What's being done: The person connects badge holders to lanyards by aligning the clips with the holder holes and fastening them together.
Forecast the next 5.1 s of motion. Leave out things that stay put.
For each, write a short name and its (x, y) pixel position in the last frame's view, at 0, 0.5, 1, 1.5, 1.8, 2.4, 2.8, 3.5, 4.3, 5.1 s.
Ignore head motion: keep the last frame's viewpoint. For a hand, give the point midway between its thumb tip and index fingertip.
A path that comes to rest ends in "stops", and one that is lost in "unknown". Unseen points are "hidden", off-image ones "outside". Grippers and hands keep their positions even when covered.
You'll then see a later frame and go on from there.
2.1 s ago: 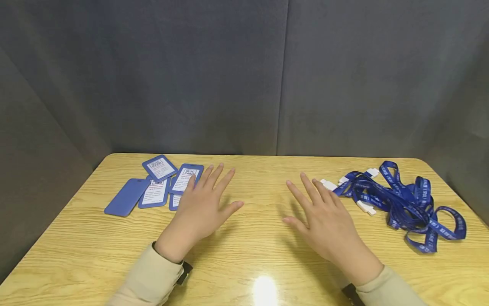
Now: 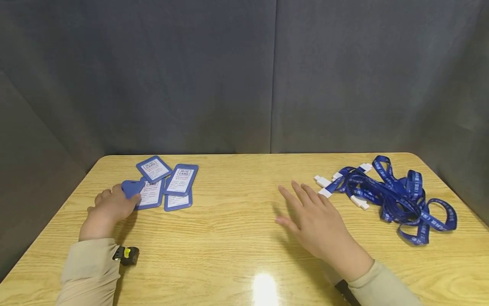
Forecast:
blue badge holder: (126, 194) (128, 194) (124, 180) (122, 183) (123, 176) (147, 167) (174, 167) (218, 189) (227, 199) (229, 200)
left hand: (135, 190) (135, 192) (127, 185) (119, 180) (121, 169) (146, 159) (175, 159) (222, 178) (235, 189) (236, 191)
right hand: (277, 200) (277, 202) (277, 203) (278, 205) (279, 205) (280, 209) (281, 209) (282, 209) (306, 193) (317, 189)

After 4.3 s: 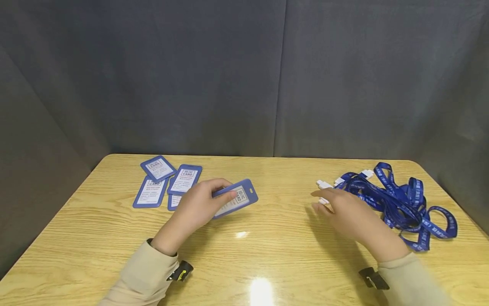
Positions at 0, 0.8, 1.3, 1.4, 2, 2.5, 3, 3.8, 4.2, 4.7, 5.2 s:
blue badge holder: (233, 199) (234, 200) (235, 202) (234, 201) (233, 199) (233, 196) (234, 197) (238, 199) (240, 200) (242, 201) (244, 203)
blue lanyard with white clip: (325, 200) (327, 197) (328, 199) (328, 200) (325, 193) (339, 162) (362, 152) (326, 166) (309, 175) (297, 186) (288, 195)
left hand: (239, 190) (240, 192) (240, 193) (240, 193) (238, 190) (237, 188) (239, 190) (242, 192) (243, 192) (246, 193) (248, 195)
right hand: (309, 196) (320, 193) (320, 198) (318, 202) (317, 190) (332, 160) (358, 146) (315, 161) (298, 171) (287, 183) (278, 192)

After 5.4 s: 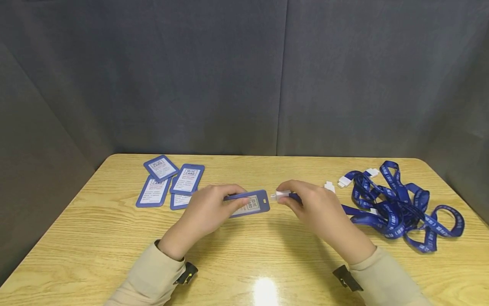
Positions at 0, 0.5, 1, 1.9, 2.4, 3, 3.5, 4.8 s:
blue badge holder: (246, 204) (248, 204) (250, 203) (253, 204) (254, 206) (254, 206) (249, 203) (218, 175)
blue lanyard with white clip: (287, 195) (284, 198) (287, 197) (288, 198) (287, 200) (285, 198) (281, 195) (269, 166)
left hand: (251, 197) (252, 198) (256, 198) (257, 198) (259, 200) (259, 200) (254, 195) (220, 162)
right hand: (277, 193) (275, 196) (278, 197) (278, 199) (277, 200) (275, 198) (281, 189) (299, 178)

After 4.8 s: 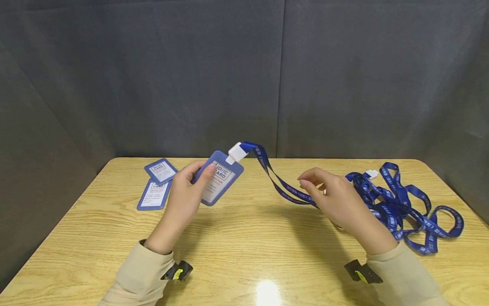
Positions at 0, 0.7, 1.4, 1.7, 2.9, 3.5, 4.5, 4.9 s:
blue badge holder: (218, 178) (210, 175) (209, 182) (211, 184) (217, 191) stops
blue lanyard with white clip: (267, 168) (258, 194) (258, 195) (259, 195) stops
left hand: (219, 165) (209, 161) (207, 168) (208, 172) (215, 186) (213, 186) (199, 181) (190, 182)

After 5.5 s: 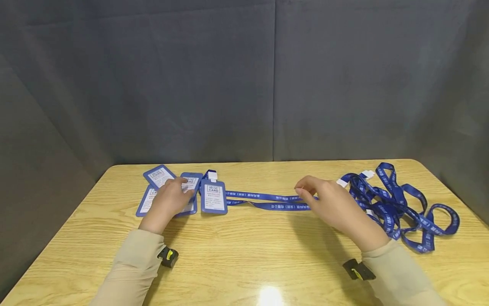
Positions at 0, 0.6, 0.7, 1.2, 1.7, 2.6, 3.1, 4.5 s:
blue badge holder: (188, 184) (188, 184) (188, 184) (186, 182) (180, 175) (189, 169) (209, 173) (229, 183)
left hand: (193, 183) (192, 183) (191, 184) (186, 184) (178, 173) (192, 165) (210, 166) (232, 174)
right hand: (294, 188) (295, 188) (296, 188) (295, 189) (295, 191) (296, 192) (297, 193) (324, 178)

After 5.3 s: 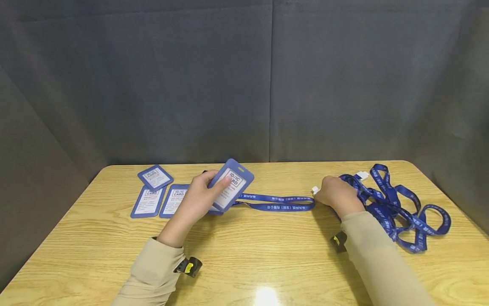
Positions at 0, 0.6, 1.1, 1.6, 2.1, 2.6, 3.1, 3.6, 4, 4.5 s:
blue badge holder: (229, 184) (230, 185) (231, 188) (233, 189) (235, 189) (241, 193) stops
blue lanyard with white clip: (317, 191) (317, 194) (320, 180) (311, 173) (306, 169) (300, 168) (294, 171) (285, 182) (275, 187) (272, 188)
left hand: (232, 176) (233, 177) (234, 179) (235, 181) (237, 181) (242, 186) stops
right hand: (318, 194) (317, 196) (315, 180) (305, 172) (300, 167) (294, 167) (287, 172) (277, 183) (268, 189) (266, 189)

